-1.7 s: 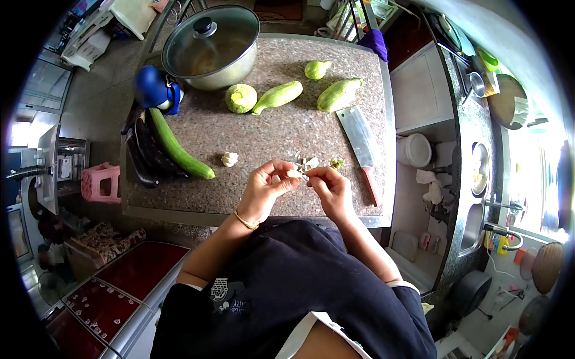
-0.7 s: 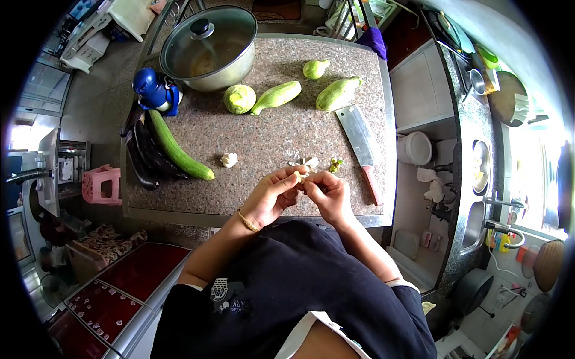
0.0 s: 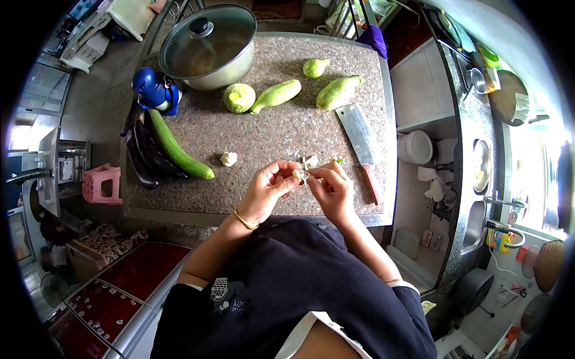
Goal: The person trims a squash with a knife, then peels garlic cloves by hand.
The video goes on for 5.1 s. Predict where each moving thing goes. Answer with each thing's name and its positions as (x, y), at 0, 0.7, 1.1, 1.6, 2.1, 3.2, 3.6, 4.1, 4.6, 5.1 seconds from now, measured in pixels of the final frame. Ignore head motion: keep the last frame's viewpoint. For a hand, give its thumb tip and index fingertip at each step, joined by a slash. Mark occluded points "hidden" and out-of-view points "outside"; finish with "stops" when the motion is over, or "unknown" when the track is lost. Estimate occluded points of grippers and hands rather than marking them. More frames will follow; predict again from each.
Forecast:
garlic clove: (297, 174) (296, 178) (300, 175) (302, 180) (304, 178) (325, 179) (332, 180) (294, 165) stops
left hand: (297, 177)/(300, 169) (293, 182)/(297, 171) (296, 179)/(299, 172) (295, 180)/(300, 179) (296, 178)/(304, 172) (369, 308)/(361, 316) (331, 182)/(333, 166) (292, 166)/(301, 169) (298, 170)/(298, 167) (298, 167)/(295, 164)
right hand: (309, 181)/(311, 173) (318, 172)/(320, 174) (308, 181)/(308, 177) (308, 184)/(308, 182) (311, 179)/(310, 181) (325, 170)/(318, 178) (353, 150)/(330, 155) (307, 175)/(304, 155) (303, 179)/(305, 182) (303, 174)/(311, 183)

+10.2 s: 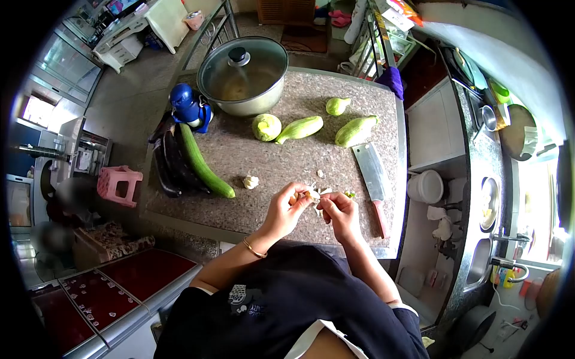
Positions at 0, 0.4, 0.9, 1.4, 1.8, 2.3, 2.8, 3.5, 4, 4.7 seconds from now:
garlic clove: (313, 195) (313, 196) (317, 198) (318, 201) (319, 200) (319, 201) (306, 193) (311, 198) (304, 213) hidden
left hand: (311, 198)/(310, 193) (308, 197)/(310, 190) (309, 200)/(315, 198) (314, 207)/(313, 202) (316, 206)/(312, 204) (318, 207)/(317, 200) (303, 190)/(311, 186) (303, 192)/(308, 191) (307, 201)/(319, 197) (246, 172)/(246, 168)
right hand: (323, 200)/(321, 199) (323, 198)/(321, 200) (327, 203)/(330, 203) (329, 201)/(327, 205) (328, 200)/(327, 203) (327, 199)/(326, 200) (329, 200)/(330, 201) (317, 207)/(319, 203) (338, 198)/(337, 201) (291, 219)/(286, 212)

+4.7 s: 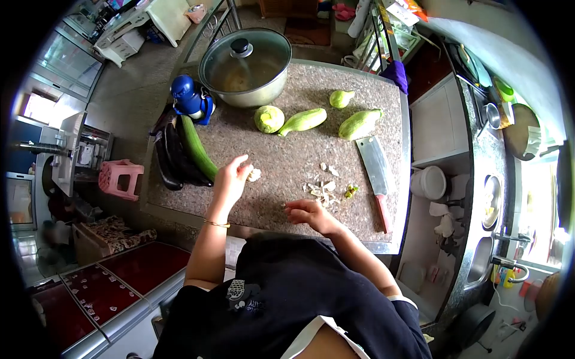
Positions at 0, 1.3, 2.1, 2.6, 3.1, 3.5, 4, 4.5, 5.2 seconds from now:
small garlic bulb piece: (253, 175) (314, 195) (307, 194) (305, 197) (312, 188) (314, 191) (316, 192) hidden hidden
left hand: (248, 164)/(248, 160) (309, 196)/(310, 201) (303, 190)/(306, 189) (300, 187)/(302, 188) (300, 182)/(308, 182) (306, 193)/(311, 184) (306, 196)/(313, 188) (291, 176)/(299, 175) (299, 182)/(305, 191)
right hand: (294, 212)/(288, 205) (316, 198)/(316, 192) (310, 199)/(311, 193) (310, 204)/(310, 201) (318, 192)/(318, 196) (318, 194)/(318, 198) (318, 196)/(318, 197) (326, 200)/(329, 203) (332, 186)/(332, 189)

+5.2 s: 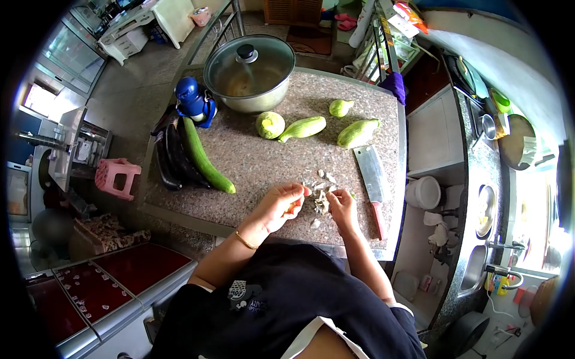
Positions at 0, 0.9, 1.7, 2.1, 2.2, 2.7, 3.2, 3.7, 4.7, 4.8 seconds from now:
left hand: (299, 187)/(305, 195) (314, 196)/(314, 188) (314, 202)/(319, 194) (317, 193)/(317, 190) (315, 194)/(315, 189) (317, 199)/(321, 182) (313, 199)/(315, 188) (317, 200)/(321, 192) (311, 194)/(316, 185) (311, 196)/(318, 186)
right hand: (329, 193)/(329, 196) (327, 198)/(322, 184) (318, 208)/(320, 194) (318, 204)/(320, 199) (321, 199)/(321, 198) (326, 194)/(324, 195) (323, 198)/(321, 194) (329, 195)/(329, 194) (326, 199)/(326, 196) (323, 201)/(323, 195)

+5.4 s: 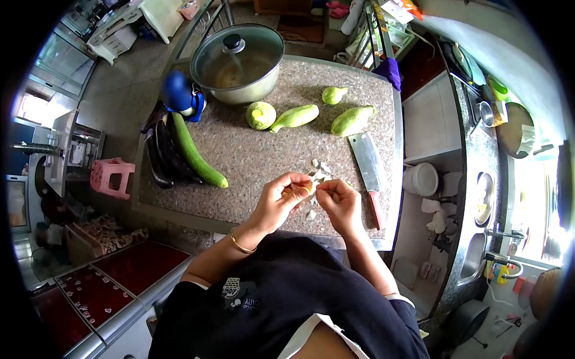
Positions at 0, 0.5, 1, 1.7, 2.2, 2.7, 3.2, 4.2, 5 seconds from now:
small garlic bulb piece: hidden hidden hidden (317, 183) (311, 191) (309, 185) (314, 193) (319, 196) (313, 193)
left hand: (306, 191)/(311, 183) (305, 196)/(311, 192) (279, 167)/(292, 182) (305, 182)/(310, 166) (307, 195)/(309, 185) (304, 190)/(308, 182) (308, 198)/(312, 187) (312, 200)/(317, 189) (309, 195)/(308, 191)
right hand: (319, 192)/(319, 190) (317, 195)/(317, 194) (326, 184)/(323, 184) (325, 189)/(320, 173) (310, 193)/(310, 192) (313, 197)/(312, 192) (319, 196)/(316, 195) (323, 195)/(321, 198) (318, 196)/(316, 197)

